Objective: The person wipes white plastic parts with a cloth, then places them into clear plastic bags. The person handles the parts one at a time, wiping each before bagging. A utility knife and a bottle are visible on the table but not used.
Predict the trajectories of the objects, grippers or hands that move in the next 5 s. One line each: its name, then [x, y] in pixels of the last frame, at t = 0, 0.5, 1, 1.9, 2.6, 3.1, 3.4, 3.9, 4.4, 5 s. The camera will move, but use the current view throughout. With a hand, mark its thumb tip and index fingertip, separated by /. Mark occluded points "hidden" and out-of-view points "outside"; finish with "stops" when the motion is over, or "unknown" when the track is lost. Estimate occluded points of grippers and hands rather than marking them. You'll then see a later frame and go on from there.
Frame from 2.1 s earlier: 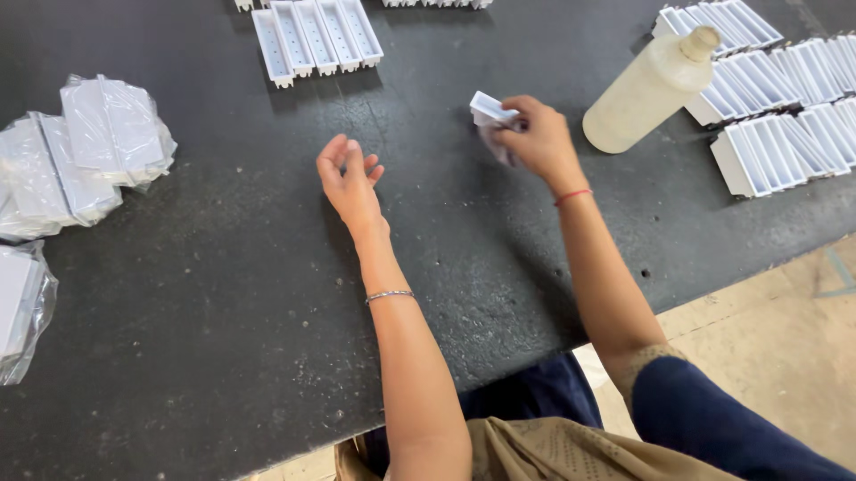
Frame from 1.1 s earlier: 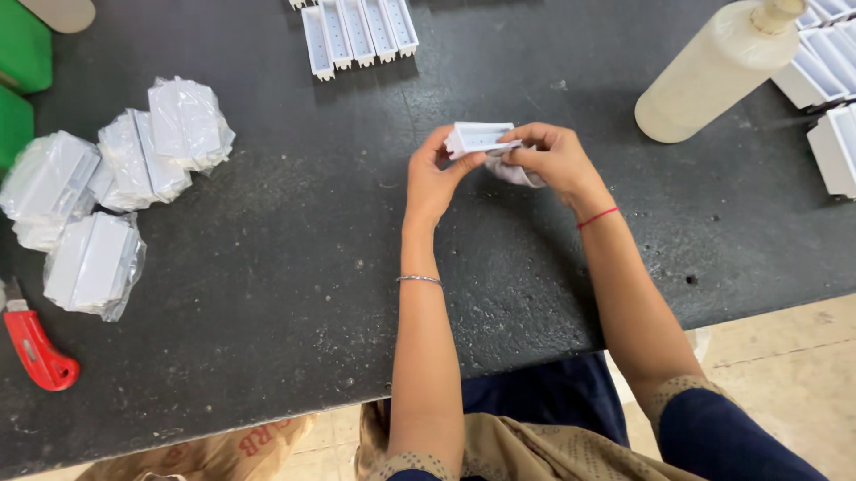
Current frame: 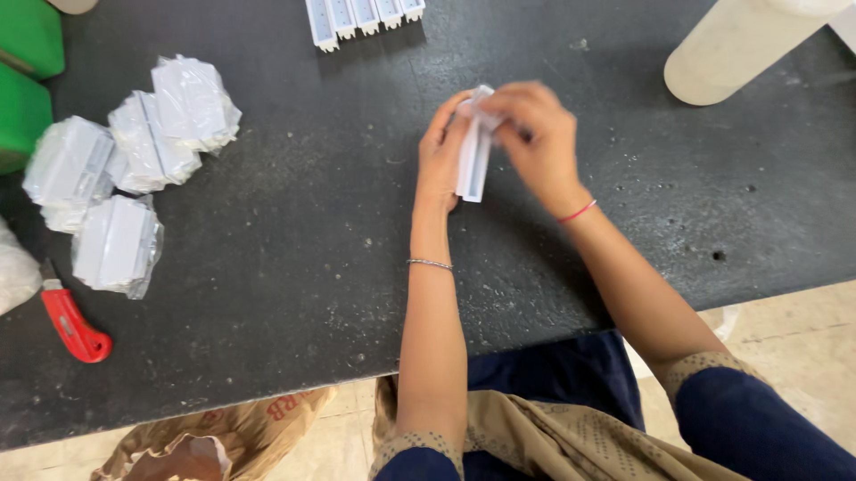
white plastic tray-shaped part: [475, 147] [423, 128] [473, 146] [403, 124] [478, 135] [486, 147] [442, 132] [403, 130] [385, 125] [379, 122]
small gray cloth: [487, 115] [461, 188] [503, 107] [469, 174] [506, 124] [499, 124] [465, 202] [479, 212] [443, 198] [441, 189]
left hand: [466, 108]/[474, 95] [395, 102]/[403, 87] [462, 108]/[475, 95] [375, 114]/[365, 90] [454, 104]/[464, 85] [469, 110]/[479, 95] [414, 103]/[423, 85] [377, 107]/[388, 85] [347, 112]/[355, 81] [339, 110]/[353, 86]
right hand: [495, 130]/[482, 107] [482, 185]/[452, 184] [514, 118]/[492, 97] [456, 162]/[446, 149] [502, 123]/[496, 101] [504, 131]/[491, 110] [481, 204]/[451, 201] [485, 211]/[457, 204] [444, 200]/[430, 164] [438, 185]/[421, 162]

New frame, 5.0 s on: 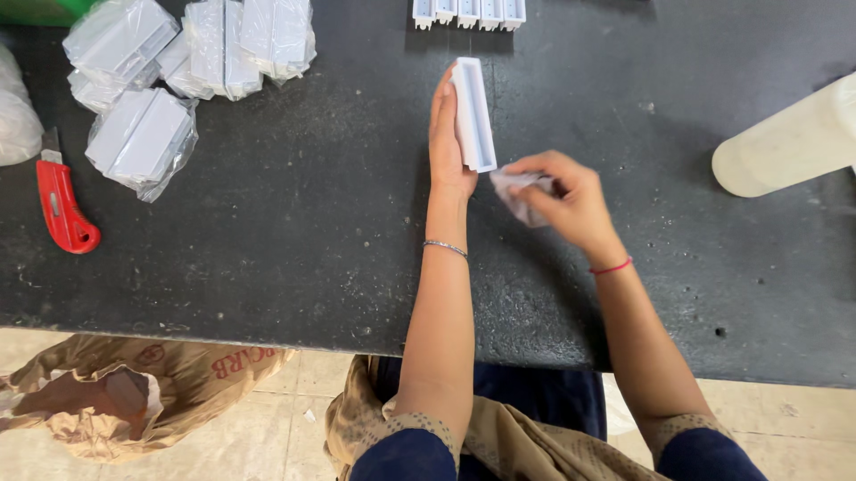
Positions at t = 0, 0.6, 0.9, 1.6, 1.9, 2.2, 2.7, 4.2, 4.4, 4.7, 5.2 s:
white plastic tray-shaped part: [473, 115] [557, 162] [567, 164] [478, 131] [491, 139] [489, 145] [533, 175] [468, 140] [473, 138] [475, 134] [544, 100]
small gray cloth: [524, 195] [631, 143] [625, 141] [586, 190] [588, 183] [598, 176] [638, 154] [534, 195] [557, 181] [556, 195] [557, 151]
left hand: [444, 90]/[460, 73] [575, 128]/[574, 104] [590, 144]/[585, 113] [450, 111]/[466, 95] [470, 118]/[484, 100] [494, 120]/[504, 112] [561, 141]/[584, 126] [442, 123]/[452, 113] [437, 118]/[450, 108] [432, 112]/[445, 103] [465, 95]/[445, 88]
right hand: [521, 190]/[516, 163] [630, 135]/[641, 109] [607, 145]/[618, 116] [580, 178]/[576, 162] [582, 172]/[579, 152] [589, 163]/[590, 144] [626, 152]/[627, 127] [527, 200]/[521, 185] [550, 191]/[542, 175] [543, 195]/[539, 162] [550, 143]/[558, 123]

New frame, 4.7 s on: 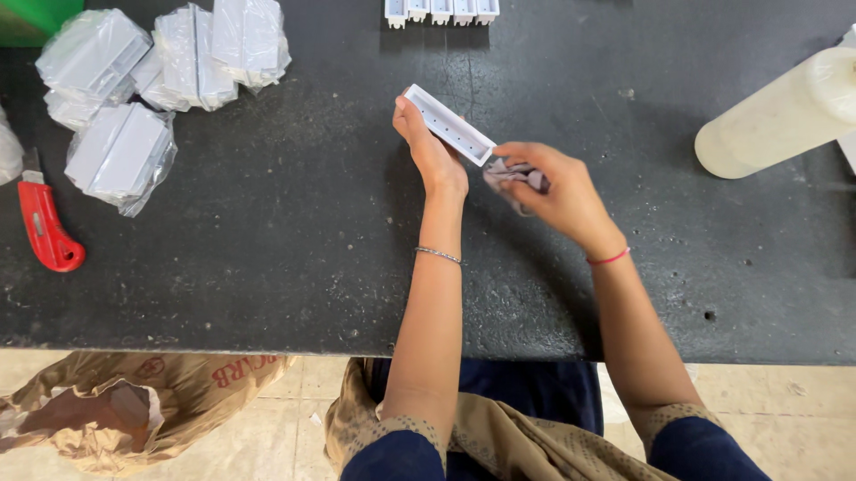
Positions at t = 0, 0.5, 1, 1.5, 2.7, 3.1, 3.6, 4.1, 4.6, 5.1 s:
white plastic tray-shaped part: [451, 126] [517, 87] outside outside stops
small gray cloth: [514, 182] [524, 138] [474, 22] [518, 93] [710, 138] [704, 143] [695, 143] [706, 138] stops
white parts in clear plastic bag: [249, 41] [249, 41] [249, 41] [249, 41] [255, 39] [365, 73] [523, 139] [528, 165] stops
left hand: [396, 106]/[412, 96] [428, 87]/[412, 80] [398, 73]/[400, 67] [405, 73]/[404, 67] [321, 72]/[248, 15] [396, 99]/[385, 87] [530, 155]/[527, 138] [529, 163]/[528, 147] [547, 158]/[551, 139] [547, 161]/[546, 154]
right hand: [508, 183]/[501, 150] [518, 130]/[524, 110] [465, 11]/outside [517, 86]/[526, 63] [697, 134]/[712, 123] [686, 155]/[700, 133] [656, 139]/[686, 109] [555, 171]/[561, 136] [550, 170]/[564, 155] [548, 173]/[559, 158]

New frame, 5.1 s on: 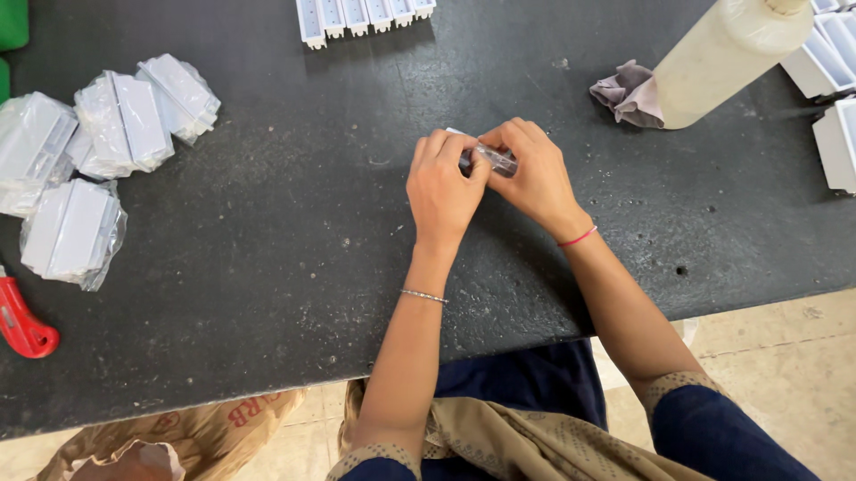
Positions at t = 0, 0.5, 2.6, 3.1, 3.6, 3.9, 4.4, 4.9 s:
white parts in clear plastic bag: [481, 154] [487, 150] [479, 168] [481, 170] [477, 172] [491, 158] stops
left hand: [476, 151]/[473, 144] [477, 151]/[476, 138] [444, 140]/[443, 134] [446, 132]/[447, 123] [447, 132]/[445, 127] [446, 136]/[445, 129] [449, 135]/[447, 125] [459, 142]/[457, 145]

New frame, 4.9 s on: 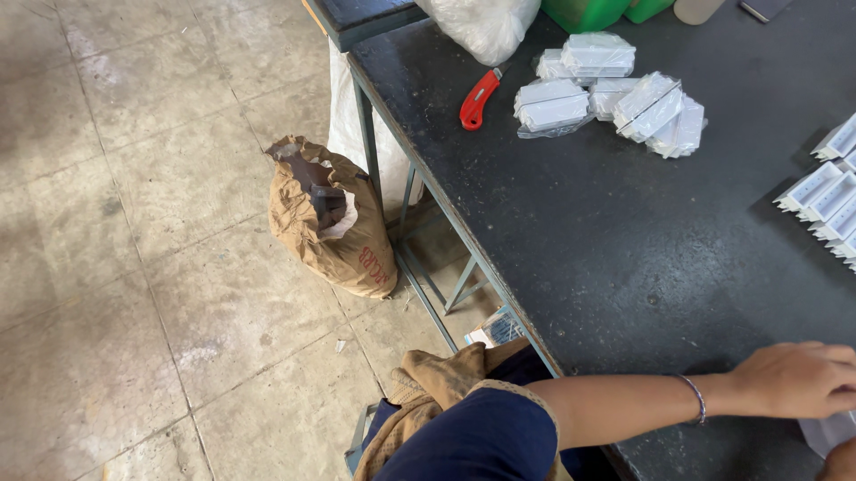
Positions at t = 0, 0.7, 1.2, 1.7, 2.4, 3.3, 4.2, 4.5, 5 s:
white parts in clear plastic bag: [829, 430] [827, 431] [831, 432] [827, 429] [854, 428] [845, 424] [828, 405] [799, 387] [803, 397]
left hand: outside outside/[853, 387] outside outside outside [852, 403]/outside [823, 375]/[833, 359] [814, 356]/[830, 335] [844, 389]/[849, 372]

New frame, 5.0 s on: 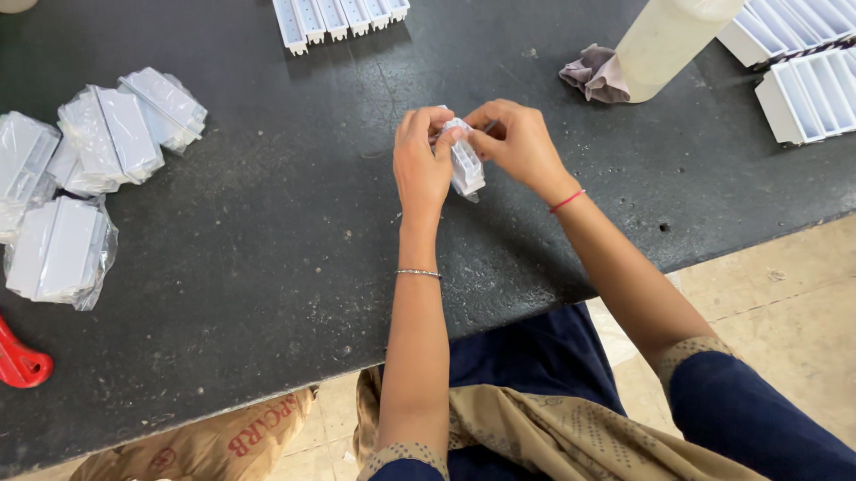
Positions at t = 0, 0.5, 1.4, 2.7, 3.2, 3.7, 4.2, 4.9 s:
white parts in clear plastic bag: [461, 156] [462, 145] [452, 154] [435, 157] [439, 156] [440, 153] [427, 170] [464, 158]
left hand: [461, 127]/[449, 116] [455, 121]/[443, 120] [441, 129]/[434, 125] [419, 128]/[414, 128] [426, 128]/[424, 131] [427, 149]/[415, 118] [422, 129]/[404, 113] [467, 120]/[439, 87]
right hand: [469, 133]/[468, 126] [475, 119]/[479, 119] [457, 135]/[460, 120] [435, 131]/[438, 121] [440, 121]/[435, 111] [461, 112]/[458, 103] [432, 152]/[433, 134] [469, 148]/[482, 140]

